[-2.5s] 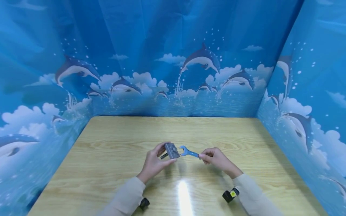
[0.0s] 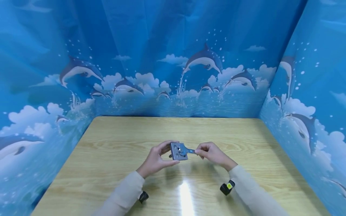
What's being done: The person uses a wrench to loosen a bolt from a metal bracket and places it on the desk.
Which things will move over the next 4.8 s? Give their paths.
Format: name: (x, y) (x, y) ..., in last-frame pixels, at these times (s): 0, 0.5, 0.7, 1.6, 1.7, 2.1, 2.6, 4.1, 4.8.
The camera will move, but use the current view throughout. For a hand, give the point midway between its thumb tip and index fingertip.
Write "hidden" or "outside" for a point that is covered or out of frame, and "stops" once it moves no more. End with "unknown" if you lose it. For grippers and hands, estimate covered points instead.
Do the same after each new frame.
silver combination wrench: (201, 153) (198, 145) (196, 145) (196, 145) (198, 145) (209, 146) (218, 145) stops
square metal bracket: (178, 151) (182, 160) (182, 165) (182, 167) (181, 167) (175, 157) (171, 153) (170, 151) (172, 149)
hex-head bolt: (176, 153) (179, 161) (179, 165) (179, 166) (178, 166) (172, 159) (168, 154) (167, 154) (169, 151)
left hand: (178, 152) (181, 160) (182, 165) (183, 167) (182, 166) (175, 158) (171, 152) (170, 151) (172, 148)
right hand: (195, 153) (194, 148) (191, 148) (190, 150) (192, 150) (203, 148) (212, 142) (216, 141) (217, 142)

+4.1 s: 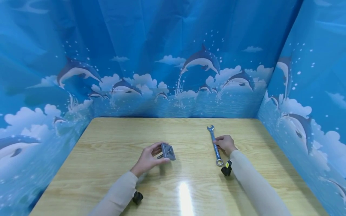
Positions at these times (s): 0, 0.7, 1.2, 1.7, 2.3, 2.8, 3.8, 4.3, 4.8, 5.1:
square metal bracket: (168, 152) (170, 149) (171, 148) (172, 148) (176, 148) (179, 149) stops
hex-head bolt: (165, 154) (167, 152) (168, 151) (169, 151) (173, 150) (176, 151) stops
left hand: (168, 151) (170, 149) (171, 148) (172, 147) (177, 148) (181, 149) stops
right hand: (214, 141) (215, 142) (215, 142) (211, 137) (184, 142) (182, 147) stops

